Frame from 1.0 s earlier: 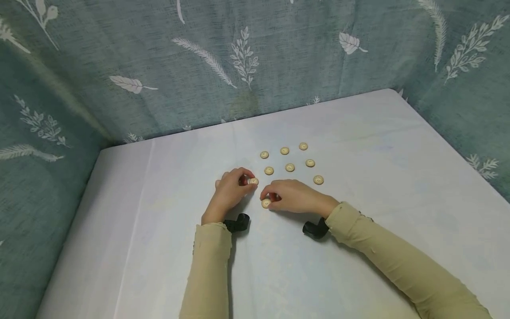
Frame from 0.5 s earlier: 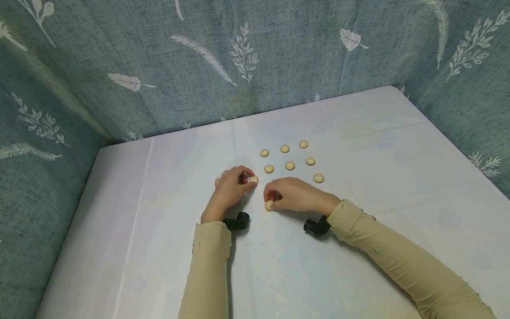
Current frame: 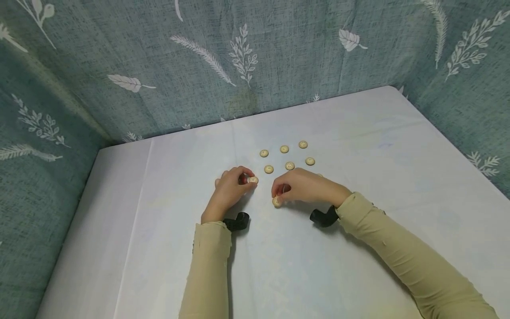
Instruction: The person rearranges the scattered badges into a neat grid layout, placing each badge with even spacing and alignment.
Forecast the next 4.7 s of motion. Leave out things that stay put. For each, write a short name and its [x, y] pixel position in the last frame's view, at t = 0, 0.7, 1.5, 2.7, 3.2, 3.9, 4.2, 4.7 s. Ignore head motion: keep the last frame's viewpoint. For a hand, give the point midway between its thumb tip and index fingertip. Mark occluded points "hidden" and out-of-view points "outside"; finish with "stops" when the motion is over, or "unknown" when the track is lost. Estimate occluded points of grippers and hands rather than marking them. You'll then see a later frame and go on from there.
round cream badge: [277, 202] [296, 175] [295, 179] stops
right hand: [269, 200] [290, 173] [287, 178] stops

